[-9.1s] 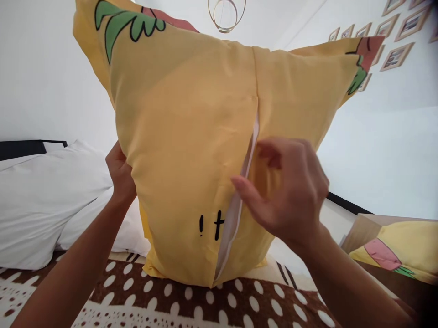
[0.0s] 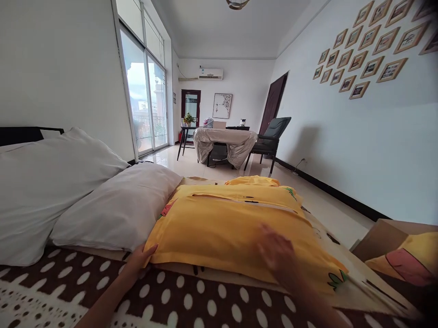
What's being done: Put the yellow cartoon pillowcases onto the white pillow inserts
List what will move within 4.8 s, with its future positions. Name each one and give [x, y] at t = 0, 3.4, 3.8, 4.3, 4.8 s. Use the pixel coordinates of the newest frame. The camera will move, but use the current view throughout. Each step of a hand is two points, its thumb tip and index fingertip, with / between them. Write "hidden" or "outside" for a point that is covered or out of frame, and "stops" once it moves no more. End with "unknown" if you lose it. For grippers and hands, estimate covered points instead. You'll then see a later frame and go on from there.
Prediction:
pillow in yellow cartoon pillowcase: [236, 228] [206, 260] [203, 254] stops
left hand: [159, 243]/[158, 247] [283, 315]/[294, 282] [281, 324]/[293, 293] [262, 298]/[271, 301] [267, 300]/[273, 272]

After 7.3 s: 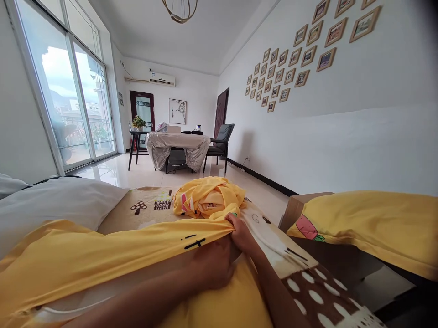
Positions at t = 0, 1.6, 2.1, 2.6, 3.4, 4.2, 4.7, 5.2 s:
pillow in yellow cartoon pillowcase: [144, 273] [152, 272] [153, 271] [152, 271] [150, 272] [149, 272] [152, 268] [157, 262]
right hand: [231, 231]/[226, 226] [235, 235]/[227, 223] [234, 230]/[228, 222] [234, 228]/[229, 224] [232, 237]/[227, 232] [227, 231]/[224, 225] [224, 229]/[226, 223] [223, 227]/[227, 222]

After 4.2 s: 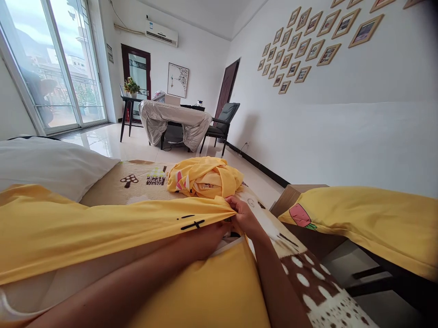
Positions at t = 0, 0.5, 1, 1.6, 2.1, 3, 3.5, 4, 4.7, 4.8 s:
pillow in yellow cartoon pillowcase: [137, 251] [140, 248] [145, 244] [144, 247] [141, 248] stops
left hand: [224, 236]/[230, 232] [224, 247]/[232, 241] [215, 248]/[226, 240] [212, 246]/[228, 239] [212, 246]/[224, 240] [212, 242]/[228, 225] [215, 235]/[225, 219] [217, 237]/[229, 216] [209, 238]/[230, 217] [209, 238]/[230, 216]
right hand: [227, 214]/[224, 208] [225, 213]/[226, 207] [224, 211]/[228, 205] [230, 215]/[229, 205] [226, 215]/[228, 207] [231, 217]/[227, 209] [237, 224]/[227, 215] [230, 217]/[227, 207] stops

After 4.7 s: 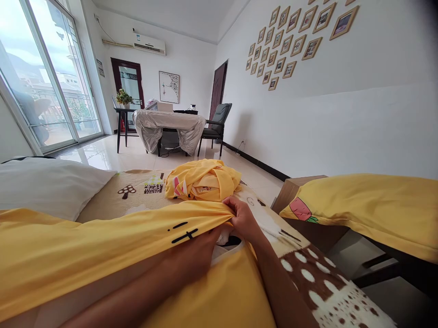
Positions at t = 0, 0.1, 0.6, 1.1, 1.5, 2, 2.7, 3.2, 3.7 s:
left hand: [207, 243]/[225, 219] [206, 242]/[225, 218] [210, 243]/[227, 216] [211, 243]/[226, 219] [209, 249]/[225, 240] [209, 247]/[230, 238] [212, 249]/[232, 238] [207, 245]/[226, 239] [213, 248]/[221, 252]

